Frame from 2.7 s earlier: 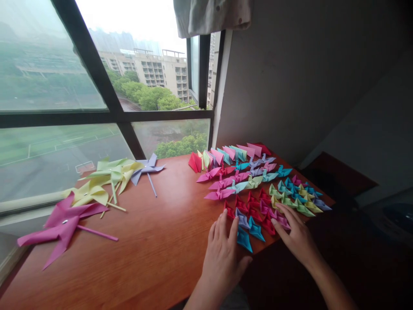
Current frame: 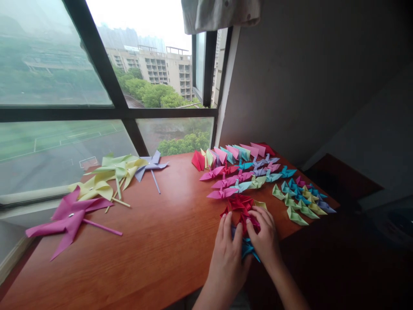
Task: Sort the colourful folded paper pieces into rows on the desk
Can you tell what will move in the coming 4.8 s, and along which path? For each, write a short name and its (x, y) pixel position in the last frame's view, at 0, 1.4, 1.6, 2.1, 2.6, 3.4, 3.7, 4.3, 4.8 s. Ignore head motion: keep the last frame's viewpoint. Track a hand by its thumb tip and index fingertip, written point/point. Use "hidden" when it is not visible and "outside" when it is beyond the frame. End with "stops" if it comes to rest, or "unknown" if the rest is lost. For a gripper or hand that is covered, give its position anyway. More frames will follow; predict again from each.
bunch of red, blue and pink paper boats: (244, 220) (149, 210) stops
bunch of pink and pale green paper cranes: (234, 186) (234, 186) (234, 186) (234, 184) (227, 186) (148, 191) (157, 188) stops
left hand: (241, 256)/(243, 225) (192, 229)/(193, 210) (213, 218)/(212, 197) (225, 194)/(221, 179) (220, 193)/(221, 191) (130, 188)/(132, 183) (159, 191)/(161, 183) (223, 236)/(235, 221) (229, 233)/(238, 216)
right hand: (249, 220)/(247, 214) (241, 213)/(239, 207) (267, 205)/(268, 197) (258, 183)/(258, 177) (236, 184)/(234, 182) (174, 185)/(169, 184) (220, 192)/(216, 188) (324, 208)/(321, 201) (299, 201)/(300, 192)

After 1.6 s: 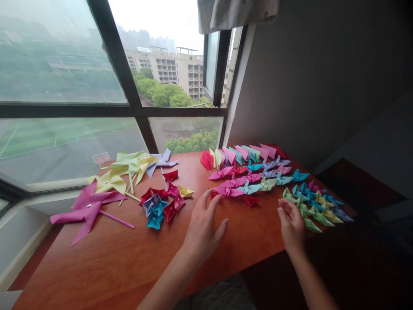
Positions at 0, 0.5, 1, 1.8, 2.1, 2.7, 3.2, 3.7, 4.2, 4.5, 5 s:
bunch of pink and pale green paper cranes: (241, 186) (243, 185) (236, 187) (161, 187) (173, 182) stops
left hand: (223, 218)/(222, 196) (234, 194)/(231, 179) (229, 193)/(231, 191) (144, 183)/(145, 179) (171, 187)/(173, 179) (232, 236)/(244, 222) (237, 233)/(247, 218) (238, 234)/(248, 218) (269, 245)/(267, 215) (310, 244)/(303, 206) (319, 233)/(308, 200)
right hand: (278, 208)/(279, 200) (268, 185)/(268, 179) (246, 185)/(244, 182) (185, 182)/(180, 181) (230, 192)/(226, 187) (341, 215)/(338, 208) (313, 206)/(314, 197) (317, 205)/(317, 196) (312, 205)/(313, 196) (311, 203)/(311, 195) (308, 203)/(306, 194)

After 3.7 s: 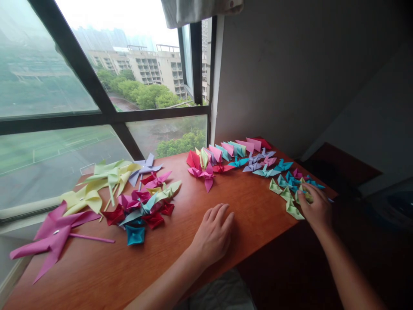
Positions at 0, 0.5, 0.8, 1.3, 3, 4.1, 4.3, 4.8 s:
bunch of green, yellow and blue paper boats: (294, 195) (291, 195) (289, 194) (290, 191) (136, 202) (126, 217) stops
left hand: (227, 233)/(235, 216) (257, 239)/(253, 210) (295, 231)/(287, 195) (303, 219)/(291, 189) (125, 194)/(116, 183) (231, 238)/(240, 225) (236, 239)/(243, 228) (236, 239)/(244, 230)
right hand: (300, 192)/(299, 184) (296, 193)/(296, 185) (295, 192)/(295, 183) (292, 191)/(291, 183) (155, 185)/(154, 180) (334, 195)/(337, 191) (334, 188)/(336, 185) (329, 186)/(335, 182)

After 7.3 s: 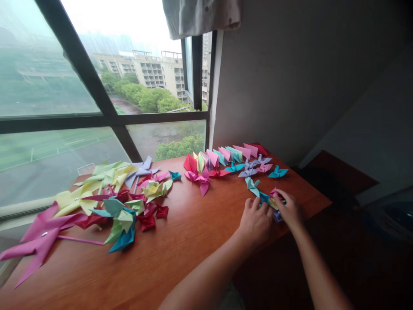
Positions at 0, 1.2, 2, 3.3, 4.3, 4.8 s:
bunch of blue, purple, yellow and pink paper boats: (272, 204) (245, 212) (242, 211) (172, 195) (134, 205) (134, 200)
left hand: (271, 219)/(270, 213) (250, 234)/(248, 207) (249, 237)/(244, 207) (169, 201)/(163, 193) (113, 212)/(112, 208) (86, 256)/(87, 249)
right hand: (274, 196)/(272, 191) (249, 206)/(248, 198) (242, 197)/(241, 196) (182, 188)/(178, 188) (146, 215)/(148, 206) (174, 206)/(172, 199)

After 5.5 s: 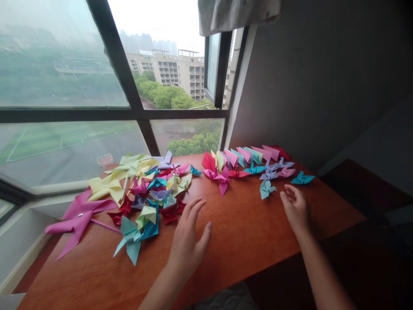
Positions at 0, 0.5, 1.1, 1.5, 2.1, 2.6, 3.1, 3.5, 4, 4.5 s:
bunch of pink, red, teal and lilac paper cranes: (242, 177) (242, 176) (241, 177) (243, 180) (249, 184) (250, 184) (251, 184) (248, 188) (226, 185) (140, 199)
left hand: (207, 222)/(207, 202) (223, 184)/(212, 168) (221, 179)/(217, 166) (224, 185)/(227, 177) (237, 194)/(233, 176) (236, 181)/(231, 167) (239, 175)/(240, 172) (237, 176)/(240, 176) (213, 174)/(216, 173) (117, 181)/(118, 174)
right hand: (281, 192)/(284, 186) (272, 177)/(275, 170) (266, 168)/(265, 166) (254, 167)/(250, 165) (274, 167)/(272, 165) (267, 178)/(264, 175) (266, 176)/(264, 176) (260, 176)/(258, 177) (243, 173)/(241, 171) (157, 165)/(151, 164)

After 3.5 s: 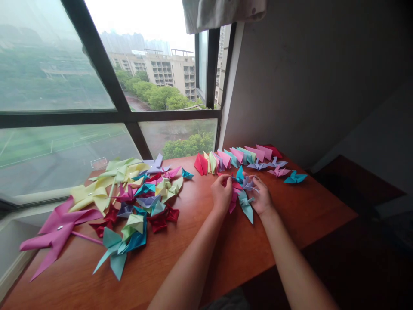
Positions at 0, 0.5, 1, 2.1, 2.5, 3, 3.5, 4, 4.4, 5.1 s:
bunch of pink, red, teal and lilac paper cranes: (241, 190) (217, 190) (120, 211) stops
bunch of lilac, pink and blue paper cranes: (279, 171) (279, 171) (279, 171) (279, 171) (278, 170) (275, 169) (274, 170) (268, 185) (254, 184) (136, 187)
left hand: (230, 178)/(233, 178) (203, 179)/(207, 177) (96, 192)/(98, 183) (226, 216)/(236, 212) (243, 196)/(251, 189) (263, 184)/(264, 170) (262, 178)/(265, 170) (255, 201)/(254, 183) (239, 202)/(236, 183) (106, 213)/(110, 201)
right hand: (253, 178)/(251, 179) (235, 176)/(233, 174) (142, 172)/(135, 171) (308, 184)/(311, 180) (295, 168)/(293, 167) (284, 162)/(284, 161) (281, 165)/(281, 165) (279, 174)/(277, 174) (267, 172)/(265, 174) (160, 165)/(160, 166)

